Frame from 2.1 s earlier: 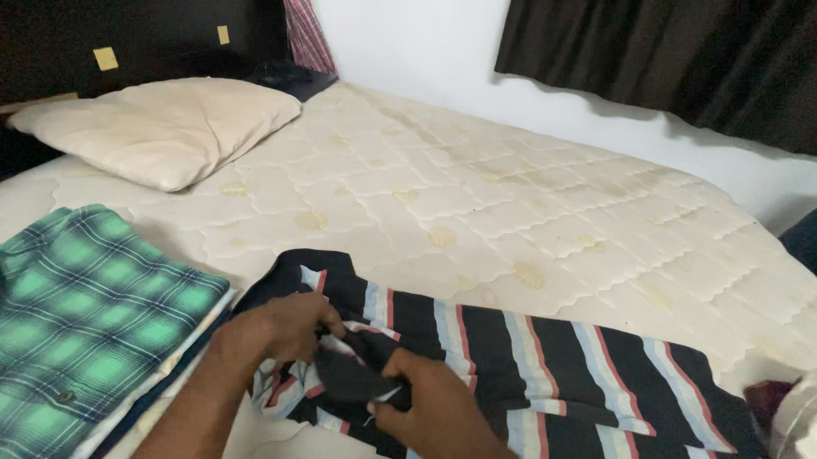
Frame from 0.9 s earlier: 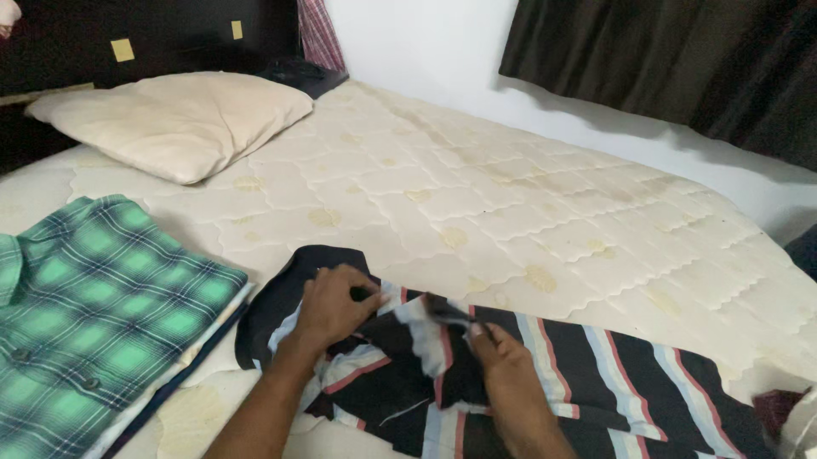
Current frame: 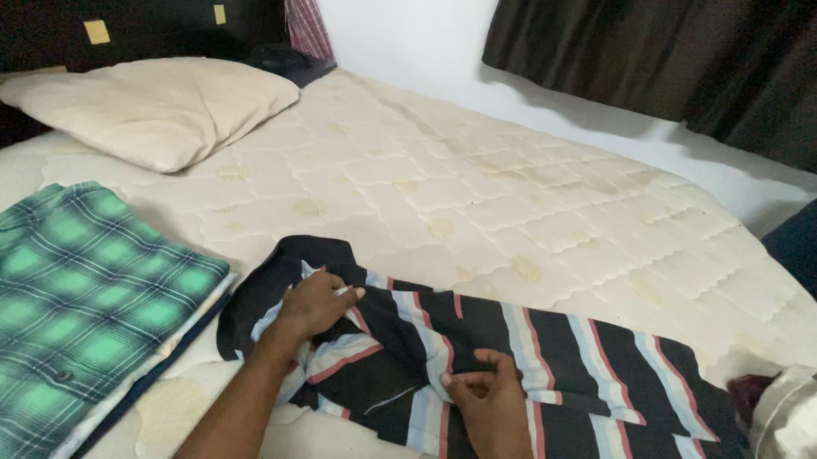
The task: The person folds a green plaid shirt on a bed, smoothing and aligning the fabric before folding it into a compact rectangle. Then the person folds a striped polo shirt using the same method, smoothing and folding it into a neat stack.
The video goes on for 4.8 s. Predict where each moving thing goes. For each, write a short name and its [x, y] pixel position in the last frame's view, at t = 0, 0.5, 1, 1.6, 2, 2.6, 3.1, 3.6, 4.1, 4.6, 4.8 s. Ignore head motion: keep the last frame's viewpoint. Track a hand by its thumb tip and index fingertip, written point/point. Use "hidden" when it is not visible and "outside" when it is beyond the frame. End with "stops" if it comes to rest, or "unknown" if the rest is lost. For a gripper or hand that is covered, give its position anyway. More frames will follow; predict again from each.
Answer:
black striped polo shirt: [479, 370] [485, 380] [479, 390] [479, 395] [510, 399] [554, 408] [573, 431] [483, 384] [438, 365] [458, 363] [472, 370]
left hand: [361, 293]/[343, 306] [409, 293]/[409, 268] [410, 353]/[391, 306] [476, 383]/[463, 338] [680, 414]/[728, 400] [715, 408]/[723, 409] [676, 361]/[685, 364] [532, 351]/[572, 339] [533, 336]/[517, 316] [543, 314]/[527, 284] [594, 382]/[573, 328]
right hand: [442, 372]/[479, 359] [448, 341]/[458, 320] [497, 417]/[518, 373] outside/[692, 450] outside outside outside outside/[517, 450] outside/[514, 451] [579, 446]/[581, 423] outside/[613, 413]

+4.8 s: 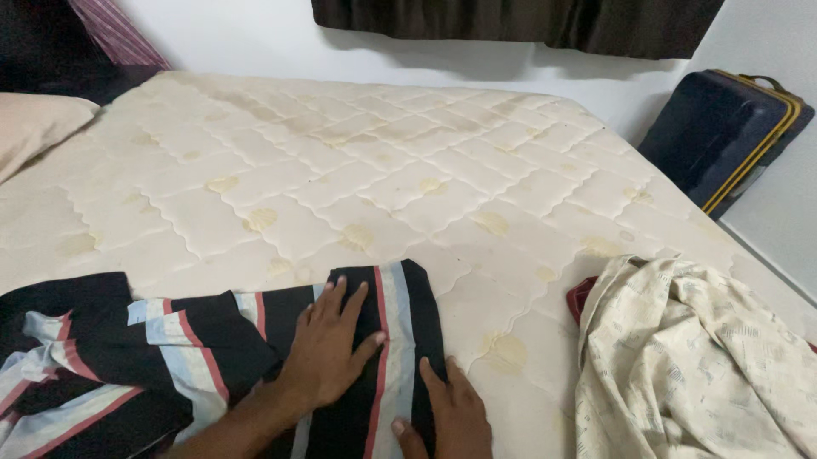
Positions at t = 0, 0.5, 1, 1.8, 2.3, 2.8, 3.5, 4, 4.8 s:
black striped polo shirt: [230, 367] [202, 379] [180, 381] [175, 418] [202, 431] [242, 427] outside [148, 424] [153, 403]
left hand: [380, 335]/[360, 282] [305, 419]/[287, 376] [308, 453]/[316, 379] [431, 405]/[397, 383] [486, 386]/[434, 382] [493, 362]/[467, 363] [252, 349]/[286, 347] [201, 379]/[214, 371] [132, 363]/[118, 329]
right hand: [401, 419]/[429, 357] [398, 410]/[421, 354] [405, 398]/[429, 348] [437, 406]/[434, 378] [447, 414]/[430, 398] [537, 378]/[494, 352] [332, 357]/[357, 301] [218, 400]/[239, 350] [170, 407]/[219, 340]

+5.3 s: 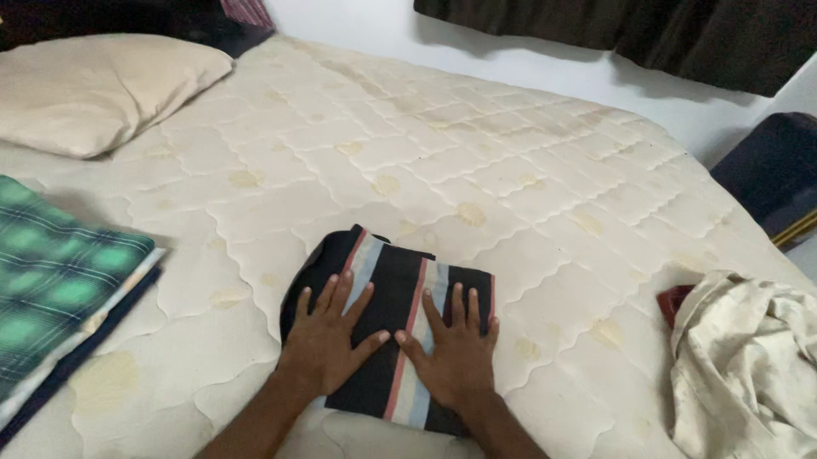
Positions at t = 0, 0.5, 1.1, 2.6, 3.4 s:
left hand: [391, 334]/[372, 278] [392, 335]/[364, 281] [403, 357]/[386, 300] [397, 328]/[392, 289] [415, 333]/[371, 306]
right hand: [396, 334]/[428, 289] [424, 340]/[460, 299] [425, 361]/[452, 318] [432, 336]/[447, 305] [446, 343]/[454, 337]

